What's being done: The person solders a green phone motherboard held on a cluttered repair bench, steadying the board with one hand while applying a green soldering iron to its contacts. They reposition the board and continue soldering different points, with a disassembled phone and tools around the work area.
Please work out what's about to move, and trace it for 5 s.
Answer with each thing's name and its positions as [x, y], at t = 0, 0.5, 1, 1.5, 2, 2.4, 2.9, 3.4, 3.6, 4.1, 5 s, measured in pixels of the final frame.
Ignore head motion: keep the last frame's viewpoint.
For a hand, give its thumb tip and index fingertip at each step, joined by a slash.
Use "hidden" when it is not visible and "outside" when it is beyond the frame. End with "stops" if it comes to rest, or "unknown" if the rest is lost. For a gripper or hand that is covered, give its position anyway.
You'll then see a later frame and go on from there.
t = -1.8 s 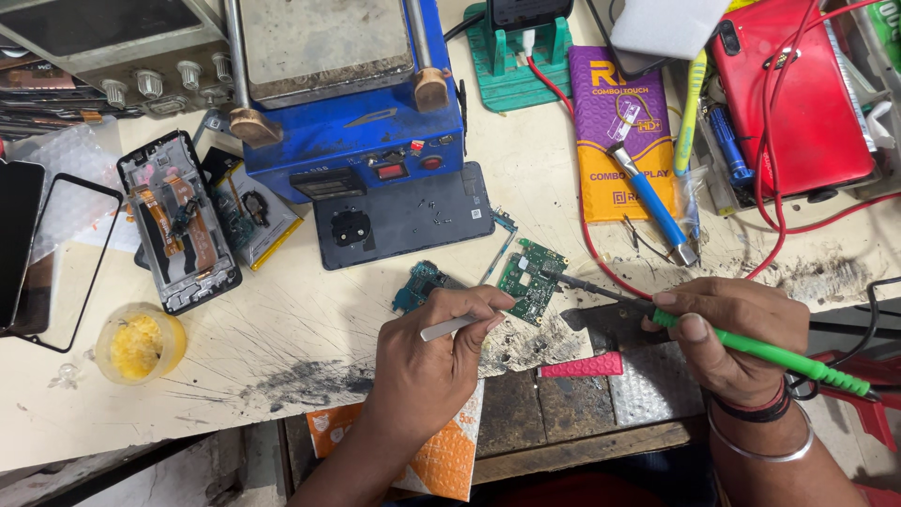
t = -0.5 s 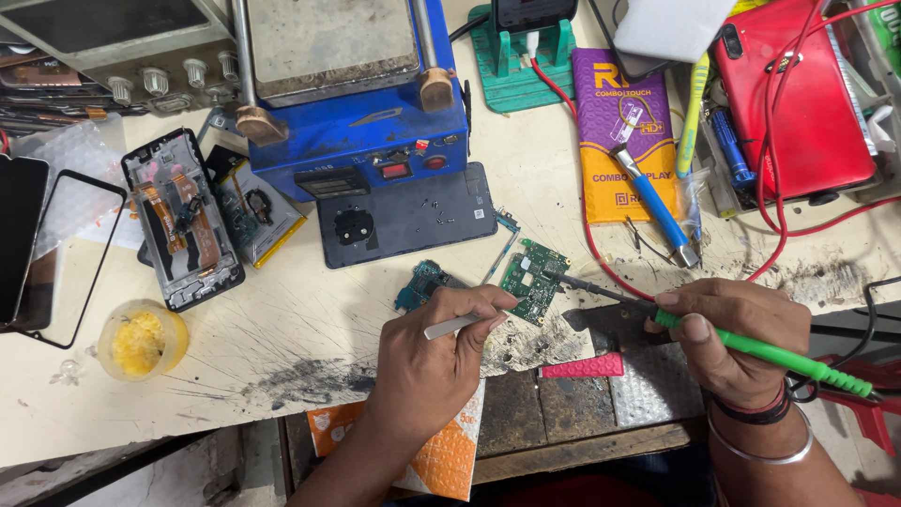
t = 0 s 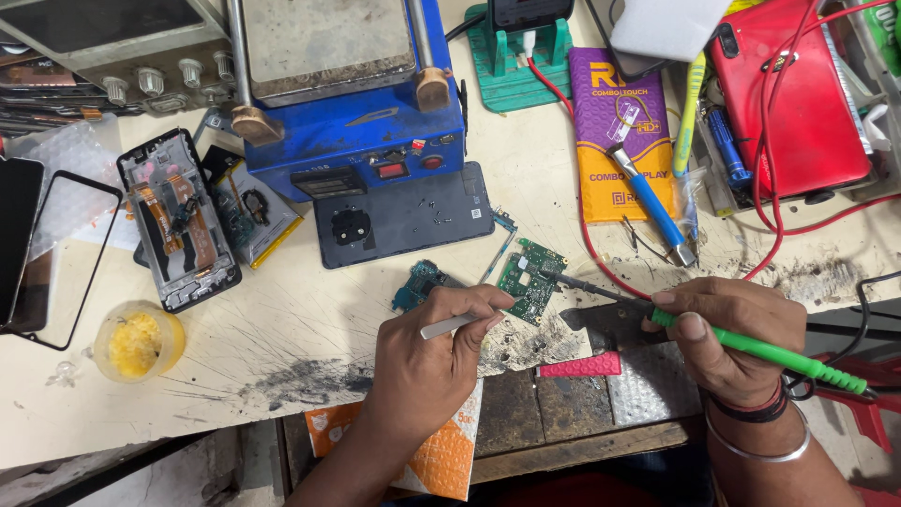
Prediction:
green soldering iron: [715, 335] [716, 334] [715, 334] [716, 336] [719, 335] [720, 335] [723, 336] [726, 335] [728, 337] stops
right hand: [686, 308]/[674, 305] [687, 308]/[675, 308] [686, 308]/[673, 305] [686, 311]/[673, 306] [689, 308]/[675, 306] [691, 309]/[676, 307] [697, 307]/[680, 307] [700, 306]/[682, 306] [702, 306]/[683, 306] [708, 303]/[688, 307] [711, 304]/[693, 308]

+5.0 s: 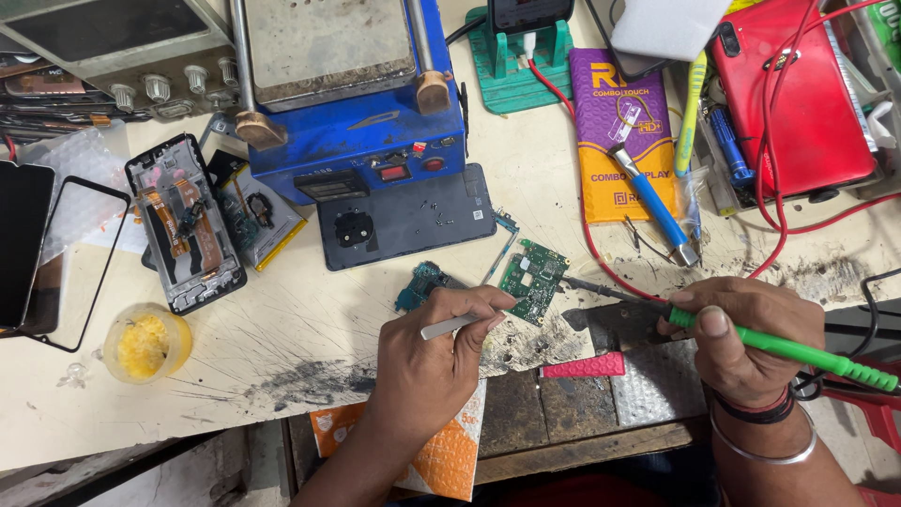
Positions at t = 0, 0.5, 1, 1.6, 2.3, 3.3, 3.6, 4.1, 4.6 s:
right hand: [713, 304]/[695, 308] [712, 304]/[693, 307] [711, 303]/[694, 307] [710, 304]/[691, 307] [708, 305]/[691, 310] [702, 308]/[685, 308] [702, 305]/[684, 308] [699, 306]/[682, 309] [695, 308]/[681, 308]

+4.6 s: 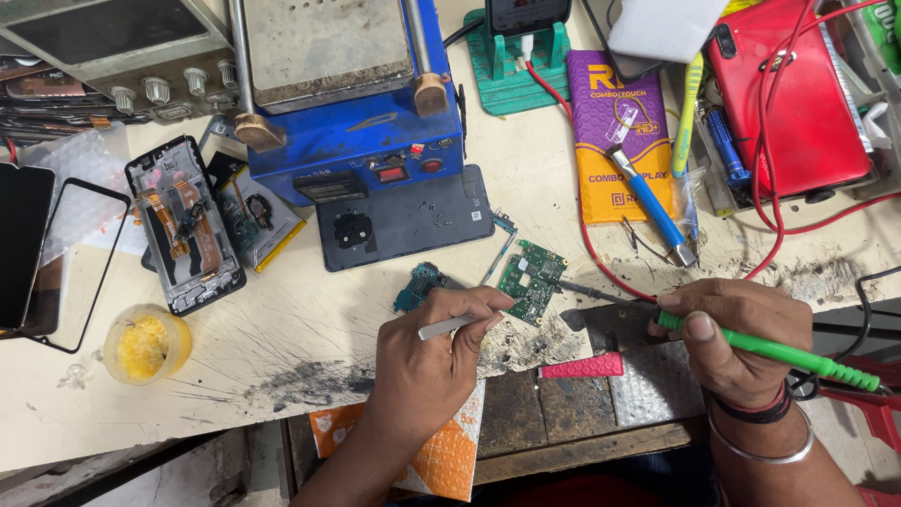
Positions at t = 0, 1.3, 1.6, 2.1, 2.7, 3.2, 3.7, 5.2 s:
green soldering iron: [722, 337] [717, 336] [715, 336] [715, 341] [716, 343] [712, 346] stops
right hand: [694, 307]/[681, 308] [687, 310]/[676, 309] [686, 309]/[673, 307] [683, 312]/[673, 308] [684, 316]/[672, 308] [679, 320]/[671, 311] stops

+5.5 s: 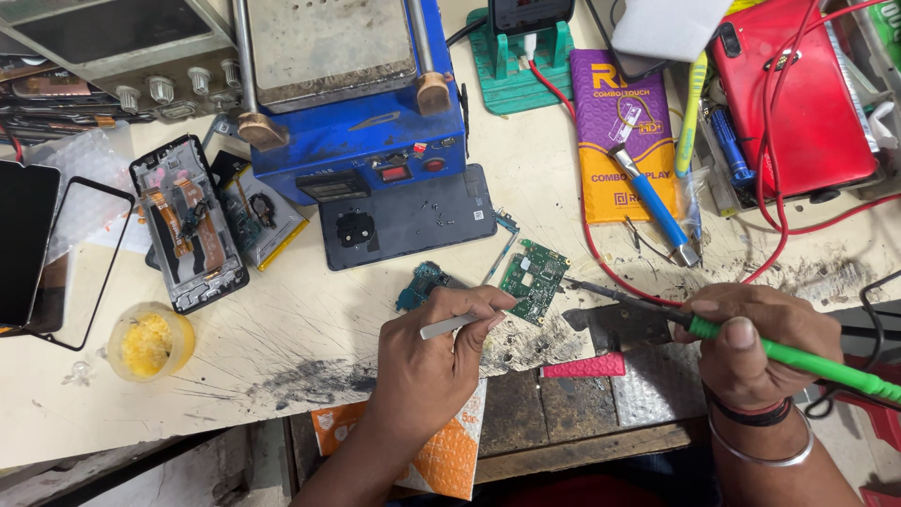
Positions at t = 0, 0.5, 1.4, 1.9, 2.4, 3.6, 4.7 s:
green soldering iron: [757, 346] [732, 348] [733, 347] [733, 348] [747, 343] [800, 329] [702, 66]
right hand: [738, 316]/[718, 307] [705, 319]/[696, 312] [704, 316]/[697, 313] [706, 317]/[696, 313] [729, 309]/[713, 304] [841, 315]/[806, 303] [674, 43]/[656, 111]

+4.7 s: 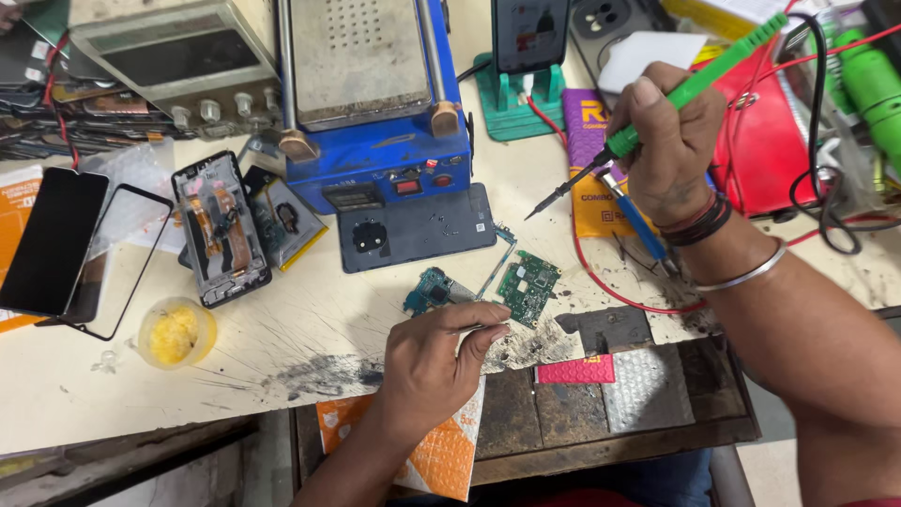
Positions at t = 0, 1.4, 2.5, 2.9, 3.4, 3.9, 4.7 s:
green soldering iron: [672, 104] [658, 163] [652, 168] [649, 172] [644, 180] [639, 187] [639, 186]
right hand: [646, 85]/[635, 141] [621, 158]/[622, 192] [603, 166]/[617, 201] [604, 169]/[612, 205] [596, 177]/[608, 211] [591, 183]/[607, 215] [590, 183]/[601, 216]

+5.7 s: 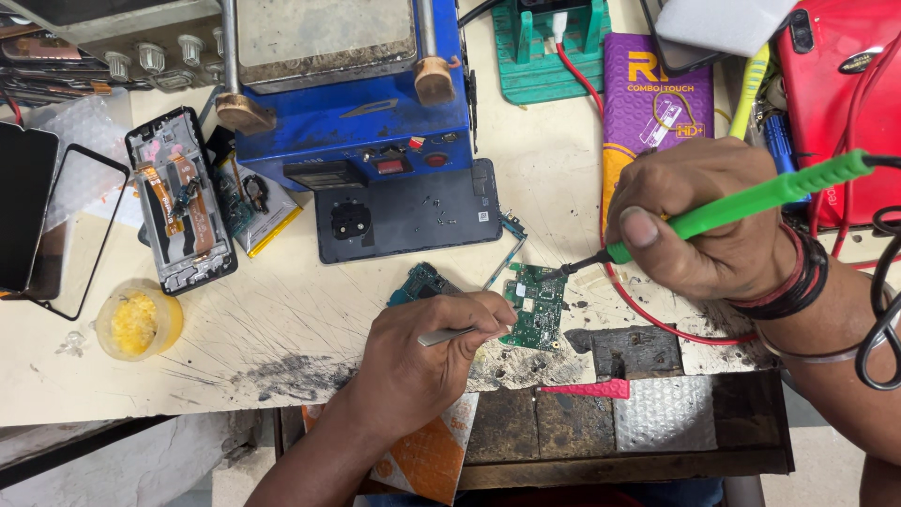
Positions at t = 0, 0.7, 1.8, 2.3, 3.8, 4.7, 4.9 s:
right hand: [626, 206]/[651, 235] [641, 189]/[662, 228] [626, 196]/[634, 226] [625, 197]/[632, 228] [629, 193]/[640, 227] stops

